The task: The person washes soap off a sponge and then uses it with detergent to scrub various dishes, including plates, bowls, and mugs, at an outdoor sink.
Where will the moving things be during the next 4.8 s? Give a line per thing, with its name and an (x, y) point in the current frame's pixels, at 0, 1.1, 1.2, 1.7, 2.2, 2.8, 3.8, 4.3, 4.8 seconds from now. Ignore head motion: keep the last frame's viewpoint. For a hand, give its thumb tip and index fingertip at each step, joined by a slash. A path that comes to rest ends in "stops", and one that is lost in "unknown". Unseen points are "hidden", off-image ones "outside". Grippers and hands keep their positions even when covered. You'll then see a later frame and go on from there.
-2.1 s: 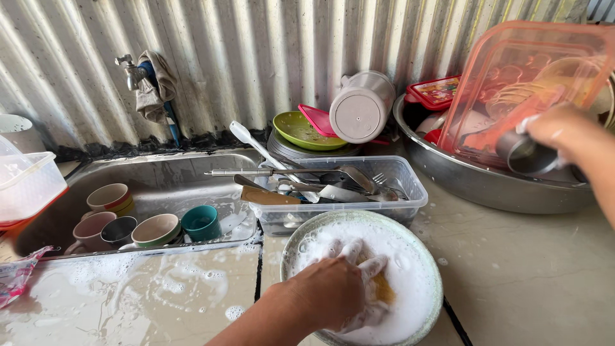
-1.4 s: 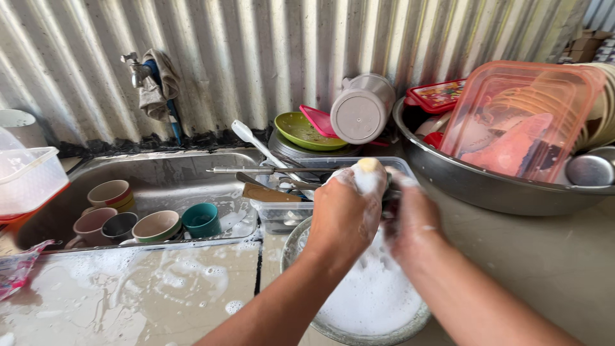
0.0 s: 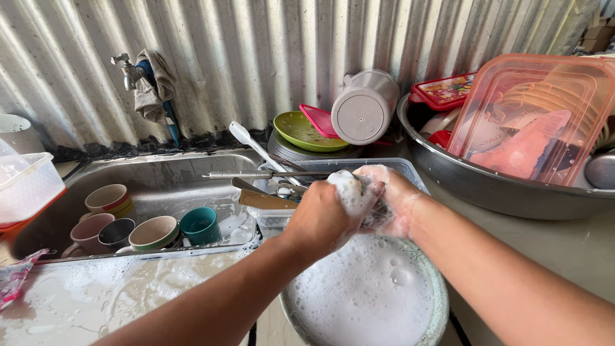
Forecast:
yellow and green sponge: (348, 187) (333, 147) (331, 154) (341, 155) (363, 168) (351, 154) (337, 131) (343, 137) (343, 136)
small steel mug: (374, 204) (357, 185) (358, 187) (363, 189) (376, 194) (360, 187) (345, 172) (349, 177) (349, 177)
left hand: (372, 177)/(361, 196) (342, 141)/(341, 167) (338, 143)/(339, 167) (353, 141)/(353, 173) (382, 175)/(360, 186) (370, 156)/(350, 168) (344, 141)/(333, 154) (369, 144)/(353, 157) (359, 156)/(357, 154)
right hand: (359, 169)/(348, 182) (382, 156)/(362, 158) (387, 153)/(358, 161) (388, 160)/(359, 169) (384, 167)/(359, 168) (382, 152)/(358, 156) (361, 146)/(347, 139) (367, 141)/(345, 139) (357, 139)/(336, 137)

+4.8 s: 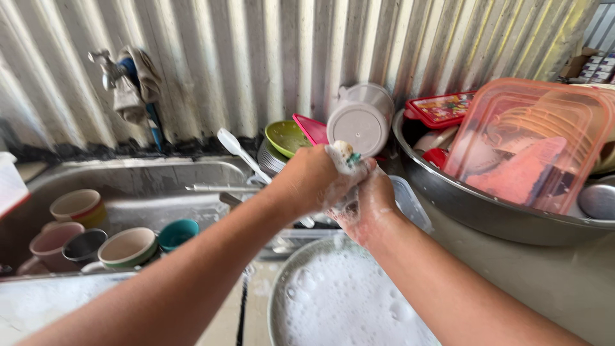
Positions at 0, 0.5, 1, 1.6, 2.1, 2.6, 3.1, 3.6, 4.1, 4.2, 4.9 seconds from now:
yellow and green sponge: (344, 155) (339, 148) (328, 128) (339, 187) (352, 200) (323, 143) (344, 177) (343, 154) (282, 232) (256, 241) (331, 236)
small steel mug: (347, 197) (346, 184) (343, 166) (357, 221) (365, 202) (374, 208) (370, 211) (362, 226) (336, 238) (300, 250) (118, 203)
left hand: (361, 179)/(357, 175) (361, 155)/(341, 167) (343, 131)/(329, 150) (354, 193)/(341, 200) (356, 223)/(354, 211) (349, 130)/(343, 148) (374, 186)/(372, 163) (356, 153)/(348, 160) (332, 198)/(336, 208) (308, 214)/(315, 222) (111, 209)/(112, 208)
right hand: (357, 158)/(335, 154) (359, 150)/(335, 148) (364, 135)/(346, 138) (361, 180)/(345, 198) (355, 170)/(345, 186) (378, 171)/(359, 168) (367, 178)/(346, 175) (384, 164)/(374, 184) (329, 171)/(313, 184) (299, 181)/(280, 200) (311, 239)/(326, 242)

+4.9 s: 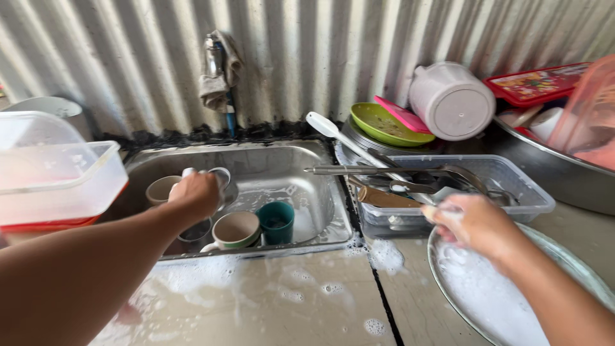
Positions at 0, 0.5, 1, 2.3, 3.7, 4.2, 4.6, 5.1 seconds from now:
yellow and green sponge: (448, 210) (466, 250) (507, 276) (525, 267) (515, 202) (525, 183) (481, 111) (458, 126)
small steel mug: (219, 187) (215, 220) stops
small steel mug: outside outside outside outside (509, 193) (488, 179) (485, 165) (469, 127)
left hand: (211, 193)/(209, 192) (278, 193)/(279, 179) (522, 298)/(525, 252) (526, 262)/(511, 249) (540, 208)/(529, 196) (562, 190)/(541, 182) (496, 122)/(491, 124) (466, 115)/(454, 106)
right hand: (428, 214)/(437, 217) (477, 266)/(468, 239) (568, 181)/(562, 187) outside (499, 159)/(479, 165) (488, 149)/(469, 154) (507, 147)/(478, 152) (484, 124)/(468, 121)

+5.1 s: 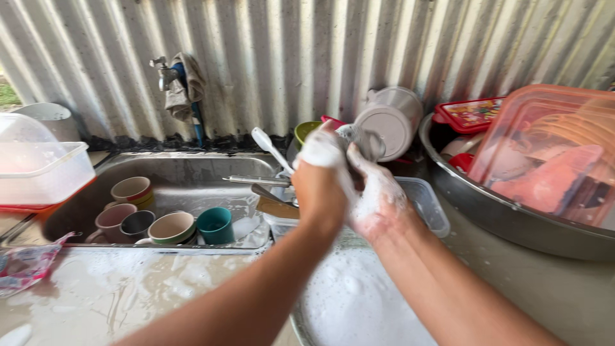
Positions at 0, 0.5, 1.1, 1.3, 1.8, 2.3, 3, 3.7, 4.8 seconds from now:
yellow and green sponge: (327, 146) (194, 168) (191, 189) (208, 152) (476, 193) (592, 203) (365, 265) (336, 198) (392, 193)
small steel mug: (356, 149) (208, 147) (210, 188) (212, 193) stops
small steel mug: outside outside outside outside outside outside (443, 229) (365, 207) (415, 197)
left hand: (328, 137)/(329, 129) (196, 133)/(192, 137) (191, 170)/(187, 165) (248, 148)/(250, 143) (488, 183)/(479, 176) (585, 202)/(570, 192) (376, 291)/(361, 283) (354, 178)/(380, 192) (378, 204)/(384, 200)
right hand: (351, 146)/(338, 143) (225, 174)/(221, 167) (221, 206)/(220, 207) (273, 170)/(263, 169) (500, 213)/(493, 211) outside (432, 200)/(427, 201) (358, 192)/(360, 194) (391, 184)/(373, 187)

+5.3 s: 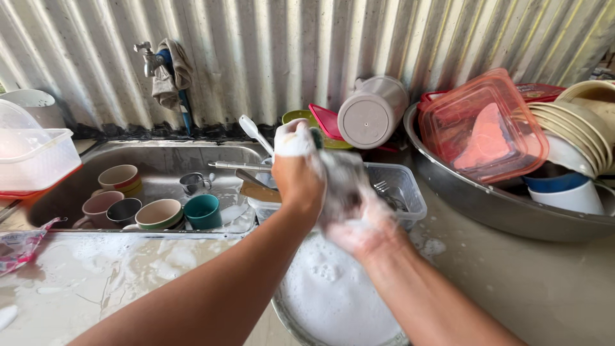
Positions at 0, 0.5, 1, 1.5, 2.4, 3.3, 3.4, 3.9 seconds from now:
yellow and green sponge: (309, 140) (335, 157) (316, 190) (192, 137) (318, 237) (350, 282) stops
small steel mug: (341, 187) (328, 196) (335, 166) (220, 143) (223, 208) stops
left hand: (302, 120)/(307, 121) (306, 157)/(317, 155) (347, 163)/(338, 156) (223, 129)/(234, 134) (336, 257)/(332, 234) (371, 254)/(368, 257) (380, 245)/(380, 249) (382, 187)/(380, 195)
right hand: (349, 172)/(334, 165) (345, 174)/(325, 173) (343, 171)/(328, 171) (237, 168)/(230, 150) (375, 279)/(361, 256) (403, 221)/(398, 224) (389, 208)/(380, 216) (391, 174)/(385, 181)

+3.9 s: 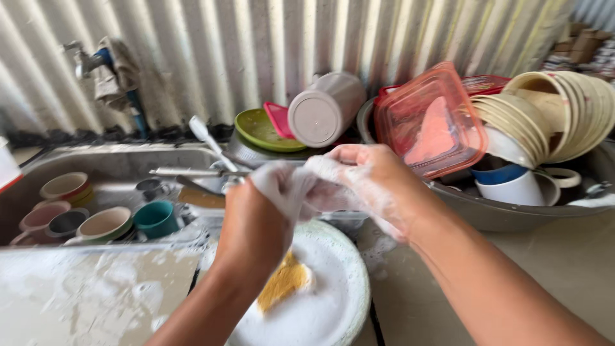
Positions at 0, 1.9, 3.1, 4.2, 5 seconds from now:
yellow and green sponge: (283, 283) (245, 191) (290, 187) (259, 141) (293, 187)
cream bowl with colored dots: (533, 104) (350, 206) (317, 199) (302, 162) (316, 130)
left hand: (308, 189)/(309, 197) (261, 197)/(259, 193) (301, 187)/(306, 175) (285, 114)/(297, 133) (308, 149)/(324, 155)
right hand: (318, 175)/(314, 181) (375, 147)/(349, 150) (322, 149)/(295, 166) (303, 177)/(278, 180) (313, 185)/(287, 188)

